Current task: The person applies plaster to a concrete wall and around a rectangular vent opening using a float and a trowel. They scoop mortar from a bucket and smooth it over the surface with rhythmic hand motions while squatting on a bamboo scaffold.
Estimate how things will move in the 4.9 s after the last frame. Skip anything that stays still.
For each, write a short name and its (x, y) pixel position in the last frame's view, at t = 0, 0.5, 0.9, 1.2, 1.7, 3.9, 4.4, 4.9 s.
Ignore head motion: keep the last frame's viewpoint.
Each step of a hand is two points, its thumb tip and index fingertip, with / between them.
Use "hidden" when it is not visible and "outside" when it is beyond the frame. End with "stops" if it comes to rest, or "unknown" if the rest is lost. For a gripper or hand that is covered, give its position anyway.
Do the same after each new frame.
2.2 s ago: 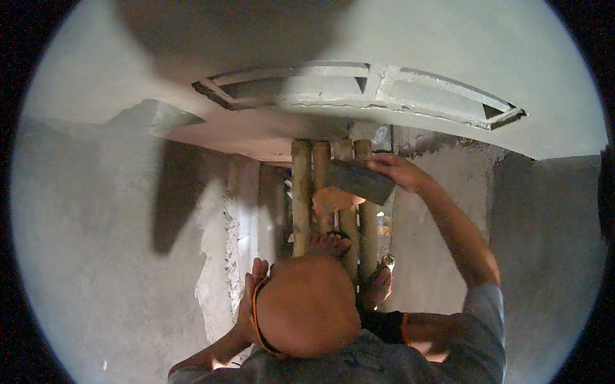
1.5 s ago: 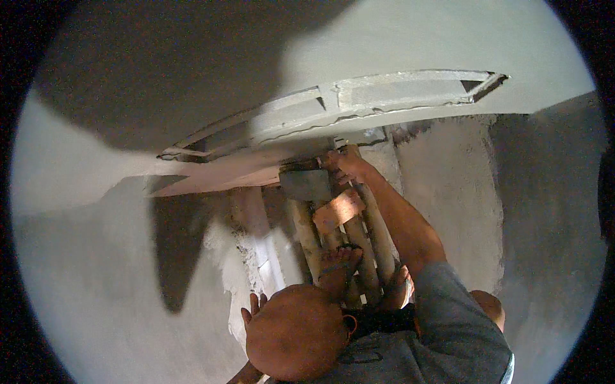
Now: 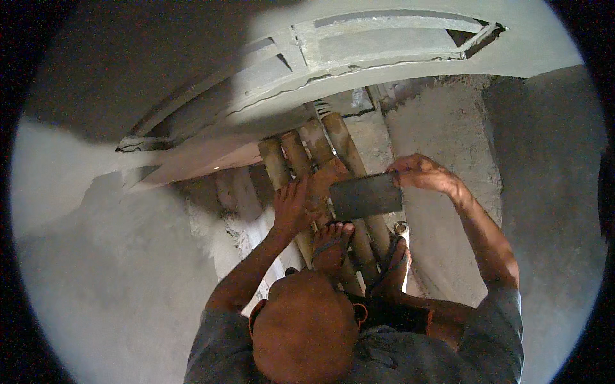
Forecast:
dark rectangular steel trowel: (365, 196) (314, 217) (316, 213) hidden hidden hidden hidden (321, 226)
orange brick piece: (325, 182) (309, 180) (309, 177) (320, 165) hidden hidden (323, 186) (323, 186)
left hand: (316, 212)/(303, 180) (293, 185)/(291, 169) (298, 190)/(287, 168) (318, 163)/(307, 146) (354, 133)/(345, 115) (224, 249)/(212, 227) (223, 301)/(203, 282) (278, 276)/(265, 259)
right hand: (398, 181)/(389, 174) (331, 210)/(332, 199) (332, 208)/(338, 196) (369, 184)/(375, 181) (511, 327)/(521, 316) (426, 369)/(428, 367) unknown

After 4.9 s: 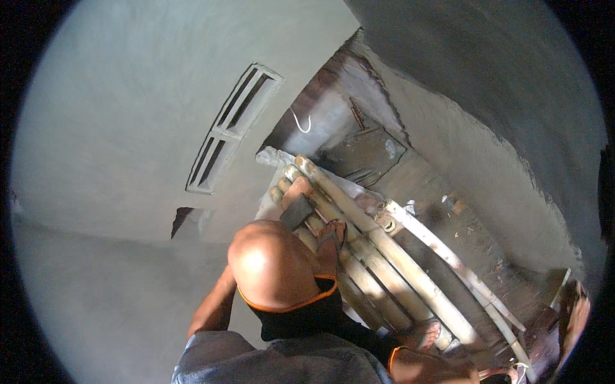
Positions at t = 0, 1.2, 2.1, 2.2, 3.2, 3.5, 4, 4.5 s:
white plastering float with wooden handle: hidden (342, 162) (305, 131) (303, 132) (297, 118) (289, 112) (258, 89) (252, 84)
left hand: (271, 246)/(269, 242) (321, 150)/(333, 147) (292, 154)/(290, 151) (293, 157)/(290, 155) (291, 141)/(287, 134) (252, 160)/(249, 143) (202, 241)/(182, 219) (201, 242)/(181, 224)

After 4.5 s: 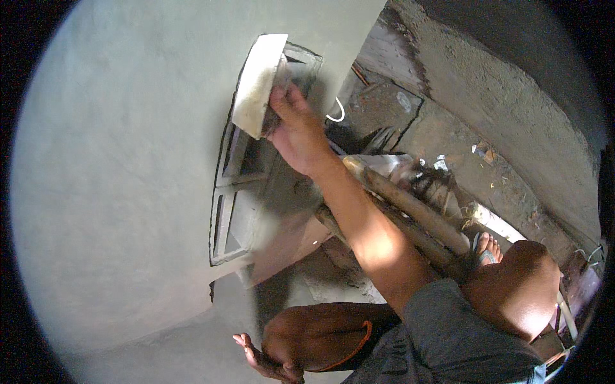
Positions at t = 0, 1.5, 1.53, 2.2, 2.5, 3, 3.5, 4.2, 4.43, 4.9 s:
white plastering float with wooden handle: (260, 84) (185, 184) (188, 170) (274, 107) (258, 92) (253, 141) (264, 90) (262, 122) (250, 93) (253, 136)
left hand: (289, 368)/(242, 342) (282, 347)/(250, 328) (282, 347)/(250, 328) (283, 346)/(253, 326) (282, 346)/(254, 327) (282, 342)/(255, 322) stops
right hand: (276, 93)/(266, 80) (213, 176)/(207, 152) (218, 170)/(214, 145) (295, 111)/(290, 91) (279, 96)/(274, 74) (268, 149)/(268, 126) (284, 92)/(281, 69) (275, 130)/(274, 107) (269, 95)/(266, 78) (266, 152)/(274, 130)

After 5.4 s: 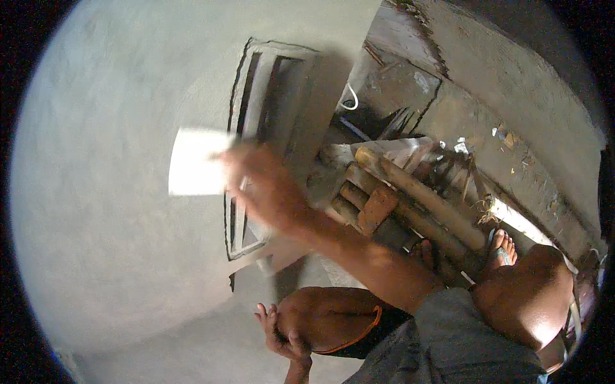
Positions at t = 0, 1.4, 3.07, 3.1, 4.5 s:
white plastering float with wooden handle: (204, 163) (260, 133) (256, 94) (255, 94) (263, 96)
right hand: (231, 186)/(220, 166) (273, 141)/(267, 115) (273, 103)/(267, 71) (270, 103)/(264, 72) (277, 93)/(269, 71)

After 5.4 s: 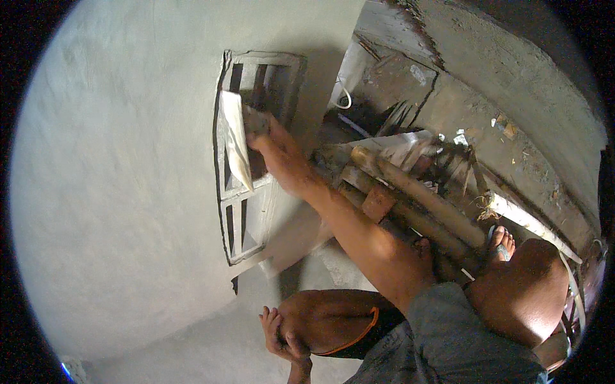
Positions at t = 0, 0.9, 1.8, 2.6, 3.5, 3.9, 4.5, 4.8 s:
white plastering float with wooden handle: (237, 139) (253, 104) (240, 107) (190, 215) (172, 238) (240, 110) (245, 165) (231, 115)
right hand: (259, 143)/(251, 133) (275, 102)/(273, 104) (252, 126)/(251, 110) (214, 209)/(198, 188) (193, 226)/(180, 201) (252, 117)/(255, 83) (251, 165)/(252, 138) (244, 118)/(242, 91)

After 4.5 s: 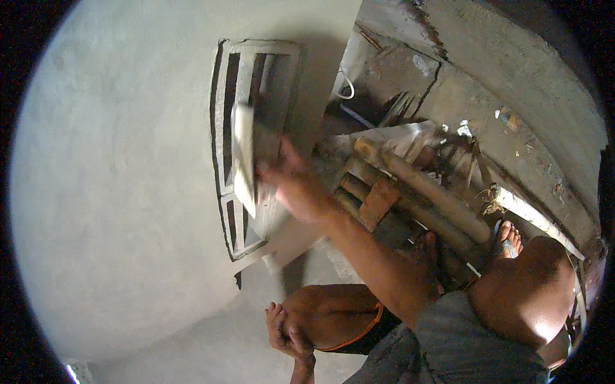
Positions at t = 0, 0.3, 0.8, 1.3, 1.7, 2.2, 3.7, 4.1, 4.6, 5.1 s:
white plastering float with wooden handle: (246, 158) (230, 106) (236, 228) (225, 179) (255, 241) (330, 218) (244, 221) (241, 238) (247, 236) (242, 229)
left hand: (293, 326)/(285, 311) (292, 330)/(284, 315) (293, 329)/(285, 314) (292, 335)/(286, 320) (299, 339)/(293, 325) (307, 252)/(309, 235) (252, 227)/(250, 220) (251, 245)/(247, 237) (254, 244)/(254, 234) (246, 234)/(246, 226)
right hand: (252, 158)/(253, 130) (243, 108)/(242, 80) (244, 231)/(247, 204) (234, 187)/(228, 162) (264, 243)/(257, 223) (341, 243)/(330, 230) (439, 189)/(455, 188) (437, 178)/(451, 176) (431, 187)/(446, 186) (441, 191)/(453, 189)

